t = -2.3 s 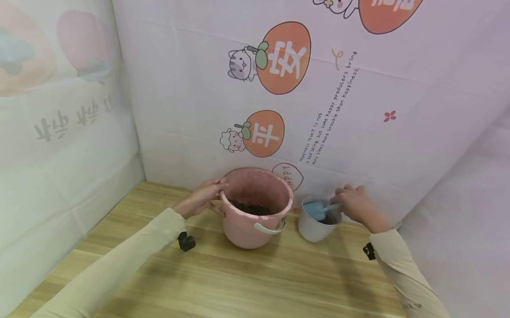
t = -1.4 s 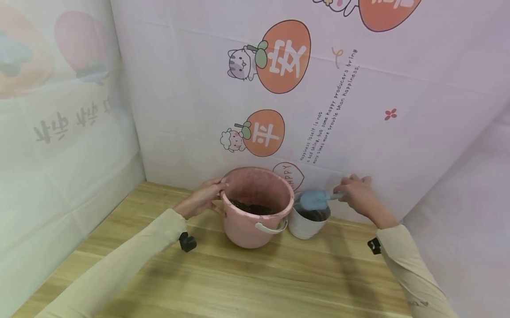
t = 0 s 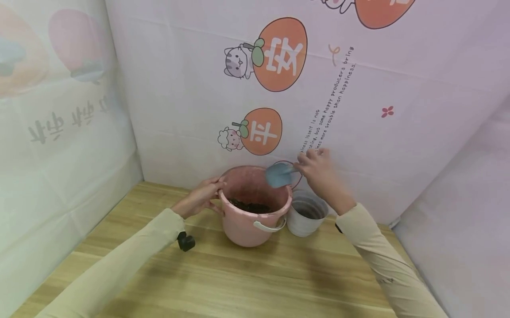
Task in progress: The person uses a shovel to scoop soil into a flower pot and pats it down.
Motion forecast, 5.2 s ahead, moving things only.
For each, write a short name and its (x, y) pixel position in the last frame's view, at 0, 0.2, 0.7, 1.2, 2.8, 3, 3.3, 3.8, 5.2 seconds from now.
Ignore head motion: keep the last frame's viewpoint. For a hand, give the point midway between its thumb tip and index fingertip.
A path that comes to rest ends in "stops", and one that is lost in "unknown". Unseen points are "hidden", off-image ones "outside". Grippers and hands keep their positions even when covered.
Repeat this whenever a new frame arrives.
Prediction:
small light blue shovel: (282, 173) (276, 177) (266, 195) (264, 203) (259, 207) (259, 206) (258, 205) (258, 198) (265, 183)
right hand: (307, 166) (297, 170) (278, 182) (272, 186) (275, 204) (274, 204) (272, 202) (272, 196) (283, 183)

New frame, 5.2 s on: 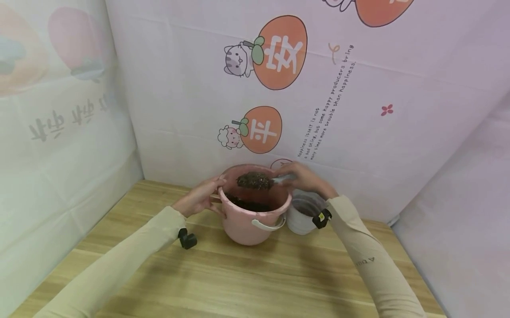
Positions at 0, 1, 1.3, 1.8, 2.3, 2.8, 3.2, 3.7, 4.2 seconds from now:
small light blue shovel: (265, 181) (284, 172) (290, 172) (301, 172) (313, 176) (320, 185) (321, 191) (317, 195) (318, 197)
right hand: (283, 182) (302, 175) (308, 175) (319, 176) (331, 180) (338, 188) (339, 193) (337, 196) (343, 191)

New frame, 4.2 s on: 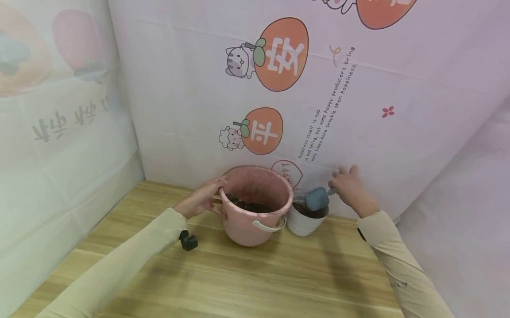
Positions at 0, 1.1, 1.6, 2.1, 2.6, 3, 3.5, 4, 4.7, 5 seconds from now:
small light blue shovel: (319, 198) (305, 171) (282, 175) (271, 184) (266, 194) (265, 201) (256, 203) (254, 203) stops
right hand: (343, 192) (333, 171) (310, 173) (296, 175) (284, 182) (278, 188) (273, 194) (268, 197) (263, 199) (266, 201)

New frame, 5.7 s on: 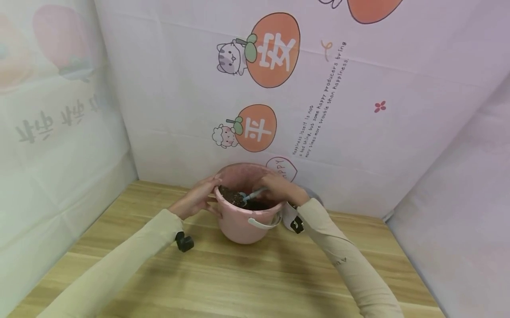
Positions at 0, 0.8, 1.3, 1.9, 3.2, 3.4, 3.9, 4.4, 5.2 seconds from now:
small light blue shovel: (246, 197) (247, 191) (252, 183) (259, 175) (292, 171) (297, 172) (310, 179) (315, 188) (318, 189)
right hand: (260, 199) (270, 190) (273, 184) (281, 177) (314, 175) (320, 176) (333, 183) (337, 190) (343, 188)

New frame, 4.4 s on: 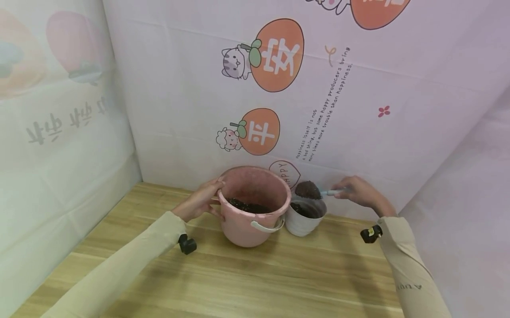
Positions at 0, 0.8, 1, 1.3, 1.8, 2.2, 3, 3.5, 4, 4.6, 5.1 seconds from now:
small light blue shovel: (318, 192) (321, 193) (322, 191) (319, 189) (310, 176) (300, 166) (269, 183) (261, 198) (265, 205) (258, 208) (256, 208)
right hand: (340, 194) (346, 191) (347, 187) (344, 183) (339, 172) (328, 164) (290, 176) (276, 187) (277, 191) (272, 202) (271, 204)

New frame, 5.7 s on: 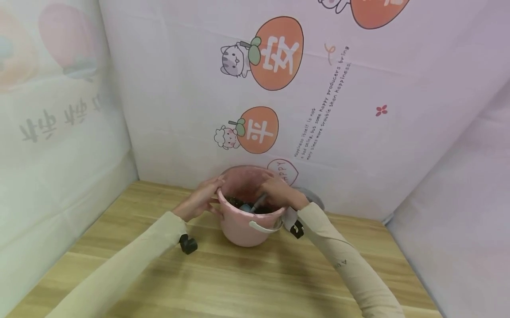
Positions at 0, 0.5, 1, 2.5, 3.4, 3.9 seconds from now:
small light blue shovel: (252, 207) (252, 207) (253, 208) (251, 196) (254, 184) (262, 178)

